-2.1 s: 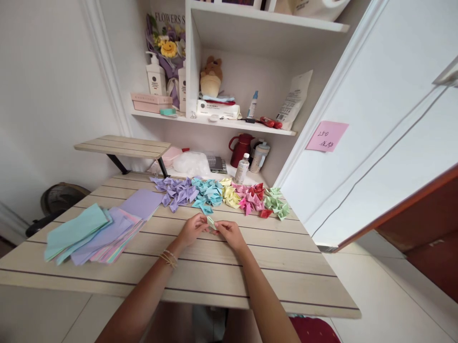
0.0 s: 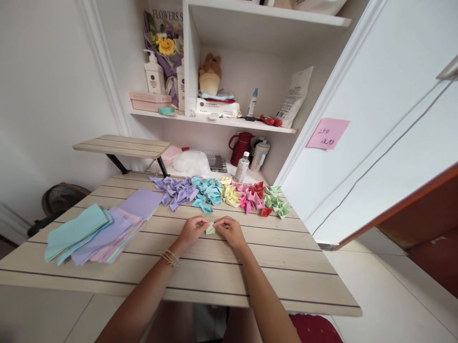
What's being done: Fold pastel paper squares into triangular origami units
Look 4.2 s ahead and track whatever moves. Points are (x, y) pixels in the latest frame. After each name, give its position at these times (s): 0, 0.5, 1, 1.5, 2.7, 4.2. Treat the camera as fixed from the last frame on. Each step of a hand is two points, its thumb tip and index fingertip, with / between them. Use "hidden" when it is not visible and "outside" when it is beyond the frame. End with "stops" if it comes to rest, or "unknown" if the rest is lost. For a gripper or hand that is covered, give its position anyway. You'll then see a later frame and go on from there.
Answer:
light green folded paper: (210, 229) (204, 225) (210, 219) (210, 218) (207, 217) (220, 224)
left hand: (211, 225)/(211, 227) (206, 218)/(207, 218) (212, 228)/(211, 212) (211, 227)/(210, 214) (208, 220)/(205, 210) (85, 239)/(85, 244)
right hand: (216, 227)/(215, 227) (210, 228)/(208, 229) (216, 224)/(212, 223) (216, 223)/(212, 221) (219, 223)/(217, 219) (215, 225)/(211, 219)

